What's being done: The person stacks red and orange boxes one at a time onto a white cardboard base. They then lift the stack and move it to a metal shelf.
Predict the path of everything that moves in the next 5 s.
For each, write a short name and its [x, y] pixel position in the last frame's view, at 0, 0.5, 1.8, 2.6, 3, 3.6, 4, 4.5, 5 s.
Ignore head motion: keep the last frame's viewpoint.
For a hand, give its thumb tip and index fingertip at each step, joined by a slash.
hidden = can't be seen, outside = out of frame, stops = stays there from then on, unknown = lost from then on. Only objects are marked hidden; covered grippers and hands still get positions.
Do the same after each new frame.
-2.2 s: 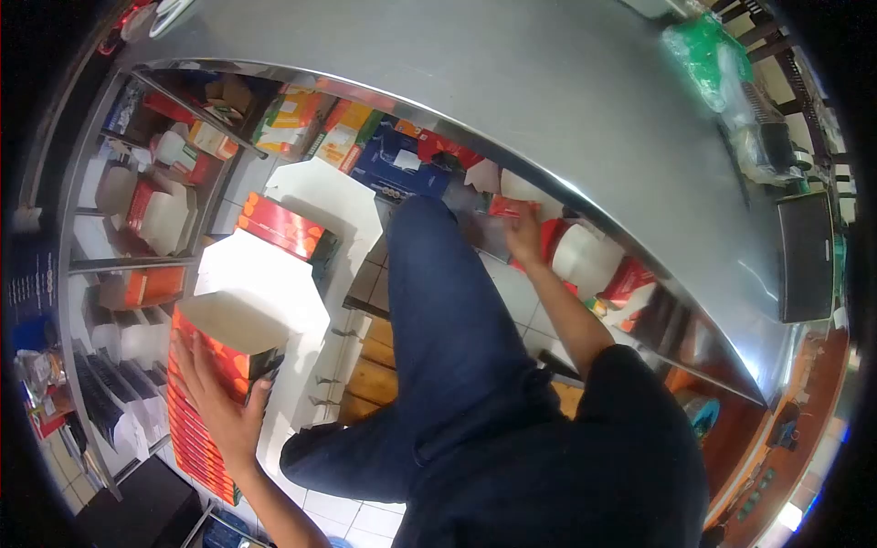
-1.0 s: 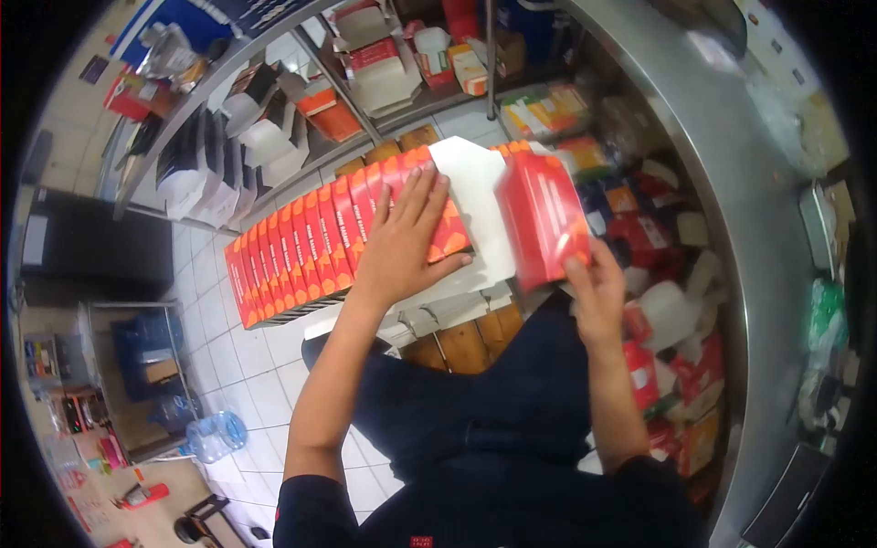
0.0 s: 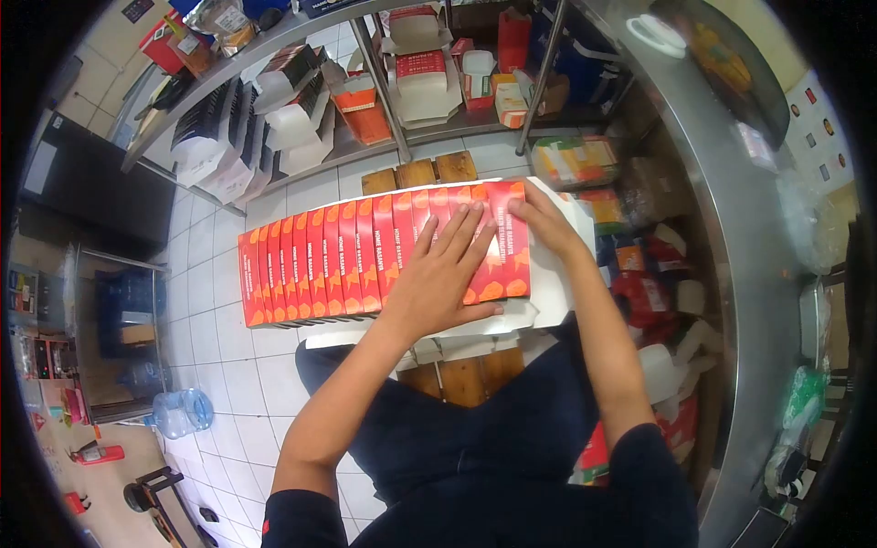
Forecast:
long stack of nested red and orange boxes: [384, 256] [385, 256] [403, 254] [481, 291] [511, 296] [507, 286] [480, 286] [411, 259] [397, 253]
red and orange food box 2: [656, 482] [656, 482] [656, 482] [656, 482] [620, 486] [636, 460] [646, 470] [653, 345] [550, 250]
left hand: [502, 309]/[492, 221] [502, 311]/[490, 219] [496, 276]/[493, 222] [510, 293]/[516, 234] [531, 309]/[530, 233] [529, 308]/[523, 229] [522, 303]/[520, 227] [512, 300]/[508, 220] [518, 301]/[515, 228]
right hand: [509, 200]/[499, 186] [505, 209]/[493, 198] [536, 228]/[522, 203] [638, 320]/[642, 308] [616, 472]/[620, 486] [644, 461]/[640, 454] [656, 500]/[659, 487] [666, 386]/[669, 352] [543, 269]/[532, 255]

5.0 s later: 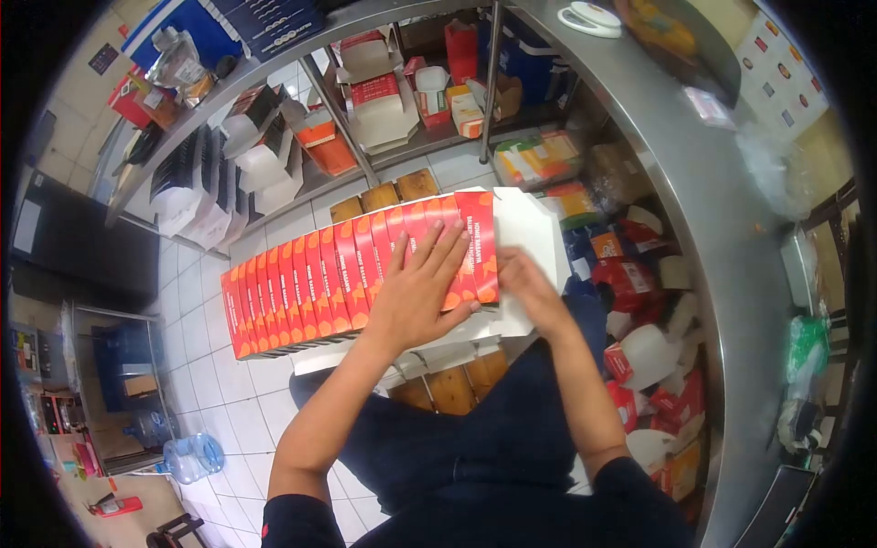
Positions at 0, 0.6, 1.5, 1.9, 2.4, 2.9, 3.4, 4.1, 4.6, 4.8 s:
long stack of nested red and orange boxes: [356, 274] [360, 273] [457, 299] [468, 284] [447, 270] [383, 280] [364, 285] [370, 279] stops
red and orange food box 3: hidden hidden hidden [632, 345] [651, 348] [620, 295] [510, 258] [500, 262] stops
left hand: [478, 302]/[463, 234] [479, 305]/[459, 231] [488, 312]/[483, 242] [507, 316]/[492, 234] [501, 325]/[485, 240] [499, 323]/[483, 241] [498, 326]/[494, 249] [497, 325]/[492, 250] unknown
right hand: [499, 268]/[489, 256] [473, 218]/[464, 204] [634, 390]/[640, 391] [629, 333]/[636, 330] [661, 334]/[671, 336] [651, 297]/[661, 278] [517, 251]/[519, 246] [513, 218]/[518, 195] [493, 228]/[487, 208] [488, 214]/[483, 193]

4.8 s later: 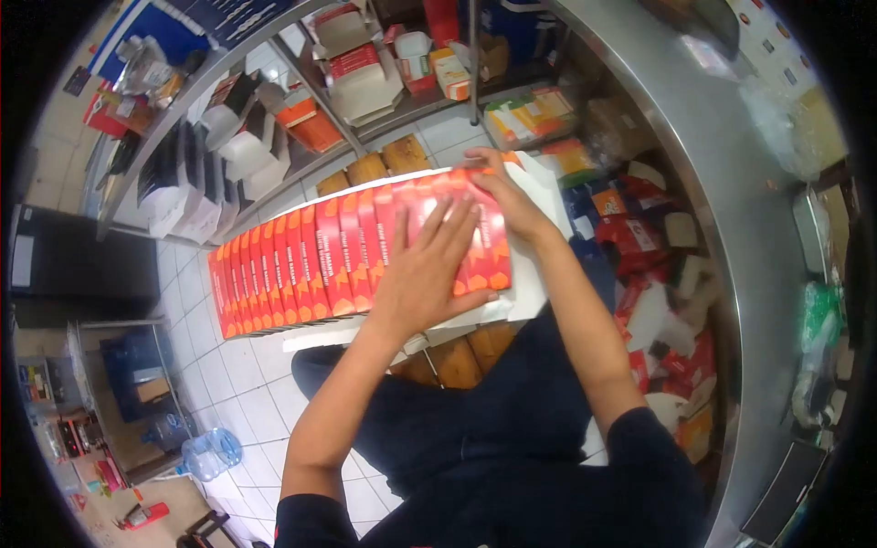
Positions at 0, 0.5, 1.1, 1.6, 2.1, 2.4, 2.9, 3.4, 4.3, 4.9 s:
long stack of nested red and orange boxes: [359, 252] [403, 251] [437, 246] [417, 244] [363, 260] [366, 256] [371, 251] [379, 251] [421, 238] [357, 257]
red and orange food box 4: hidden [684, 309] [643, 308] [672, 292] [574, 209] [521, 233] [523, 228] [525, 225] hidden hidden
red and orange food box 5: [615, 318] [615, 318] [615, 318] [615, 318] hidden hidden hidden hidden [615, 314] [630, 240]
right hand: [477, 175]/[470, 153] [472, 175]/[468, 154] [618, 318]/[621, 317] [687, 310]/[687, 302] [549, 243]/[551, 219] [509, 269]/[498, 247] [511, 183]/[502, 161] [504, 185]/[492, 162] [600, 339]/[606, 338] [645, 253]/[648, 233]

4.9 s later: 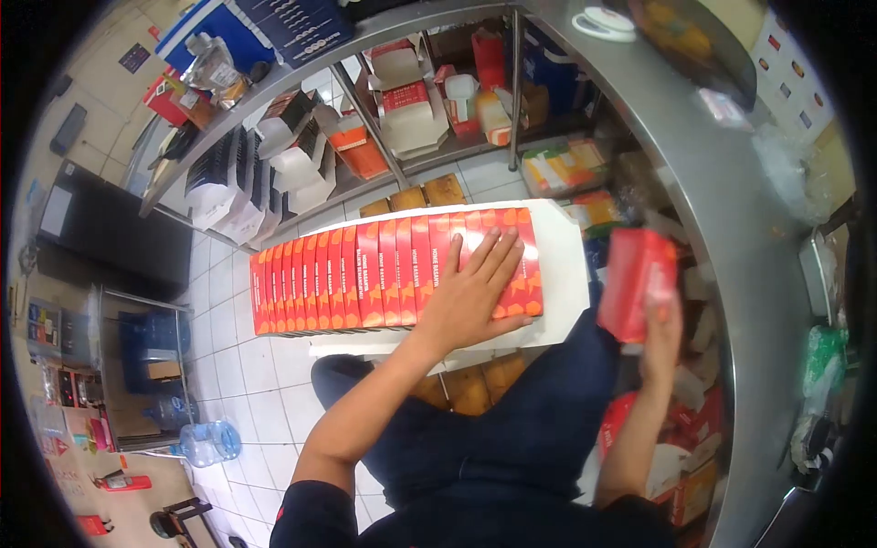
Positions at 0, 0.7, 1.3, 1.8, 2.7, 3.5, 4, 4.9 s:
long stack of nested red and orange boxes: [393, 274] [416, 274] [431, 266] [378, 279] [358, 273] [407, 257] [510, 267] [461, 245]
red and orange food box 5: [637, 285] [550, 261] [555, 264] hidden hidden hidden hidden hidden
left hand: [529, 317]/[517, 244] [530, 321]/[520, 243] [530, 320]/[524, 246] [473, 302]/[434, 225] [272, 339]/[288, 333] [270, 327]/[284, 316] [492, 273]/[467, 221] [531, 270]/[544, 202]
right hand: [651, 298]/[656, 280] [585, 213]/[590, 193] [549, 235]/[538, 213] [576, 228]/[563, 209] [544, 239]/[539, 217] [502, 257]/[501, 241] [638, 344]/[638, 344] [669, 376]/[681, 370]

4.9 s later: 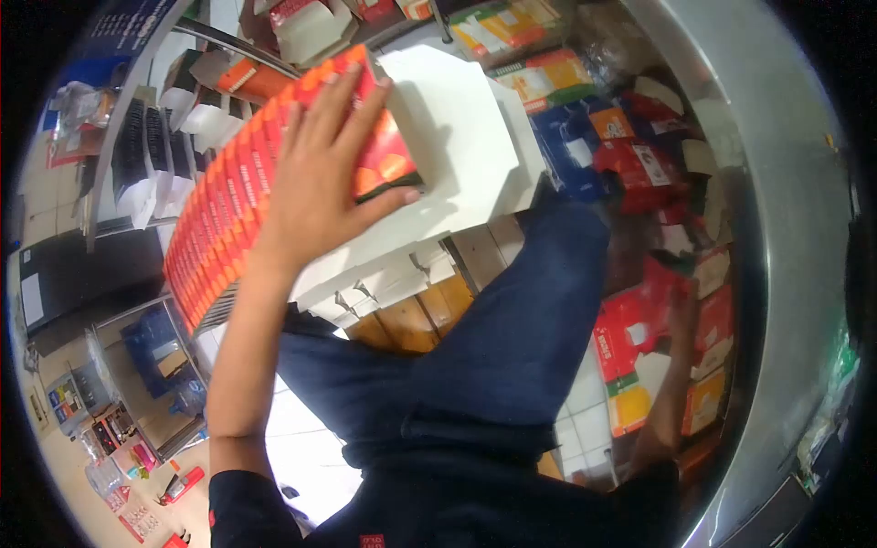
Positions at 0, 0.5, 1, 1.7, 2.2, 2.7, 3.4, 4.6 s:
long stack of nested red and orange boxes: [281, 192] [235, 220] [213, 223] [151, 300] [151, 300] [217, 218] [244, 197] [254, 202]
red and orange food box 6: [667, 288] [467, 105] [482, 100] [331, 461] [416, 492] [501, 96] [422, 106] [427, 109]
left hand: [405, 190]/[389, 81] [405, 194]/[366, 82] [399, 215]/[316, 84] [464, 526]/outside outside/[335, 268] [407, 212]/[348, 93] [401, 203]/[354, 106] [403, 198]/[360, 109]
right hand: [670, 285]/[685, 277] [443, 33]/[446, 33] [477, 234]/[481, 182] [451, 538]/[538, 494] [446, 437]/[392, 457] [512, 30]/[498, 12] [416, 35]/[400, 40] [402, 56]/[388, 53]

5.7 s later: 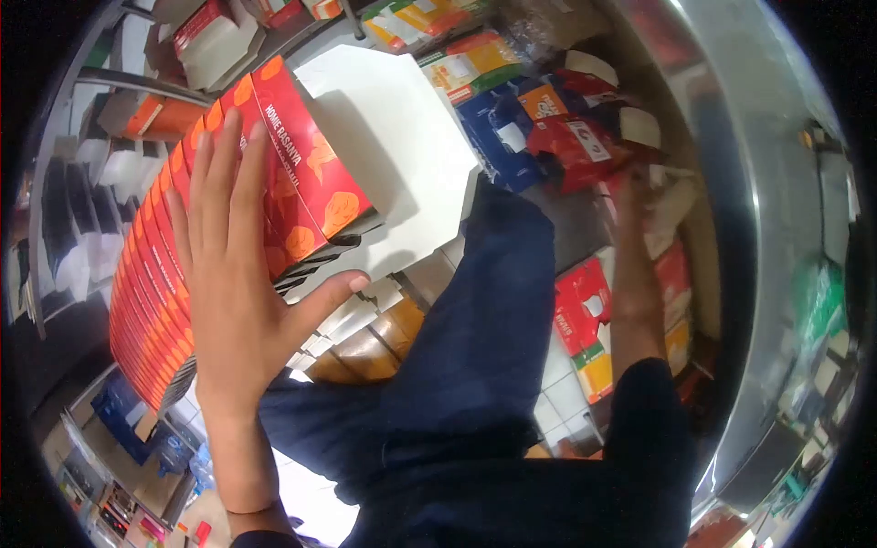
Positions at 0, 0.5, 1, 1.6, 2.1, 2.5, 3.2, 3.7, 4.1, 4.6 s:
long stack of nested red and orange boxes: [219, 233] [204, 253] [170, 302] [157, 310] [153, 312] [179, 280] [185, 273] [223, 230] [243, 200] [231, 207]
red and orange food box 7: [630, 189] [636, 196] [468, 111] [392, 104] [363, 115] [381, 117] [380, 115] [358, 129] [363, 118] [364, 114]
red and orange food box 8: [575, 151] [575, 151] [575, 151] [575, 151] [575, 151] [575, 151] [575, 151] [575, 151] [574, 141] [598, 146]
left hand: [355, 270]/[261, 123] [373, 232]/[297, 100] [373, 236]/[288, 111] [373, 242]/[281, 115] [370, 242]/[277, 117] [368, 237]/[277, 119] [372, 234]/[283, 111] [360, 234]/[292, 105] stops
right hand: [624, 160]/[624, 162] [626, 179]/[635, 173] [438, 26]/outside [397, 155]/[383, 141] [424, 71]/[396, 75] [351, 51]/[335, 50] [345, 54]/[330, 57] [453, 13]/[433, 5] [568, 156]/[601, 147] [594, 163]/[607, 156]

